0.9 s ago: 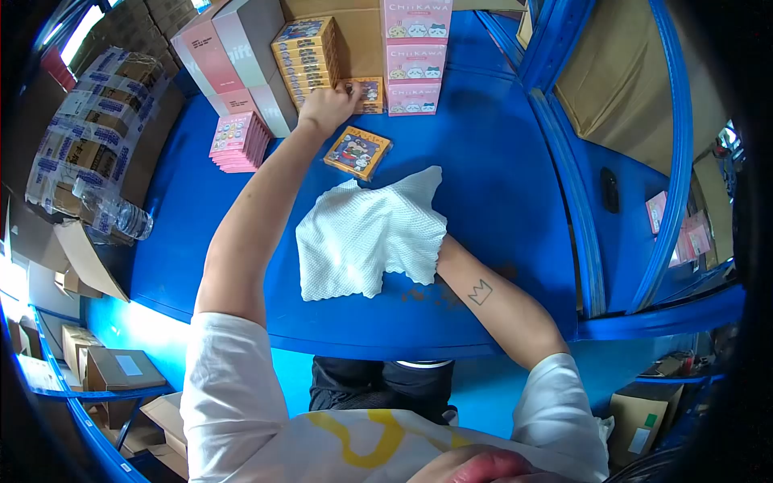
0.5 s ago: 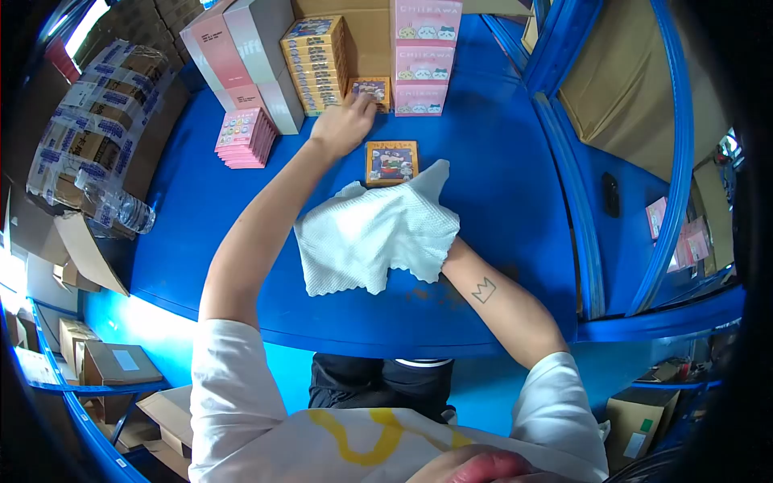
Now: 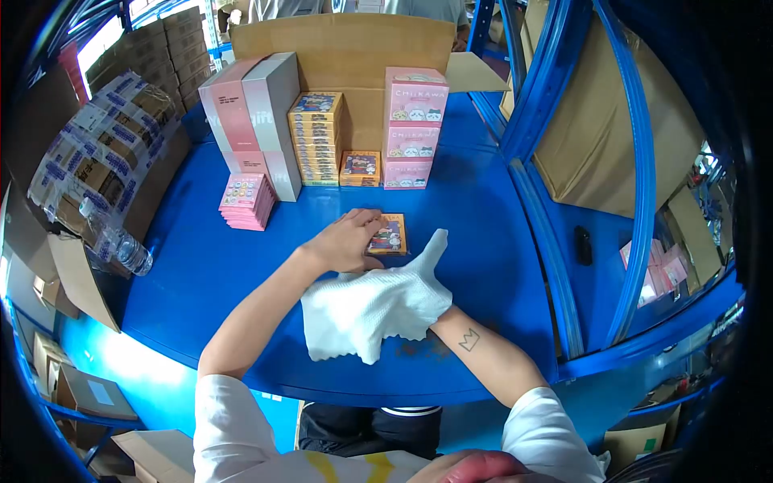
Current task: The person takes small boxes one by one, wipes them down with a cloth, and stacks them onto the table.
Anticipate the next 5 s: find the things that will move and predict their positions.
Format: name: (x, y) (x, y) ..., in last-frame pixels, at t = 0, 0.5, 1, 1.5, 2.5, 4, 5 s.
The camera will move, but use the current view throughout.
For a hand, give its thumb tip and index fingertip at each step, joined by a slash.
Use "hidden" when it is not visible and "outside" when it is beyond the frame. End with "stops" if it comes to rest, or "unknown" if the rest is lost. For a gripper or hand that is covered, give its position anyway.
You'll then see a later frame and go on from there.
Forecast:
white cloth: (374, 304) (380, 288) (413, 287) (414, 292) (412, 299) (388, 285) (386, 283)
small orange cartoon box: (385, 234) (337, 227) (375, 271) (377, 273) (385, 266) (328, 99) (330, 92)
left hand: (377, 251)/(381, 223) (339, 256)/(326, 213) (372, 298)/(376, 272) (376, 301)/(381, 274) (378, 297)/(381, 276) (315, 113)/(328, 97) (335, 105)/(352, 91)
right hand: (430, 237)/(362, 245) (417, 245)/(363, 255) (407, 251)/(372, 253) (393, 262)/(380, 257) (417, 251)/(380, 250) (398, 241)/(374, 246) (399, 247)/(377, 247)

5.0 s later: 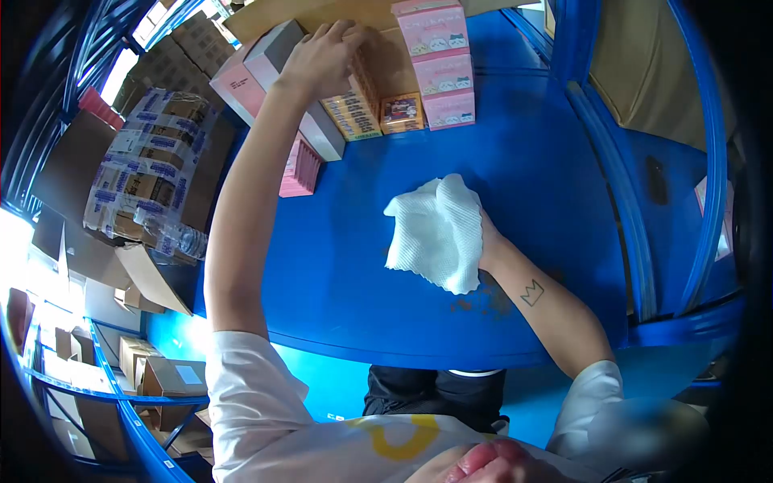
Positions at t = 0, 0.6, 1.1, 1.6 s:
white cloth: (436, 233) (441, 227) (464, 229) (471, 225)
small orange cartoon box: (401, 109) (403, 114) (430, 212) (439, 212)
left hand: (343, 56)/(357, 38) (401, 136)/(403, 116) (412, 242)/(422, 235) (431, 241)/(440, 232)
right hand: (445, 191)/(424, 194) (457, 184)/(433, 186) (463, 180)/(420, 179) (470, 181)/(433, 187)

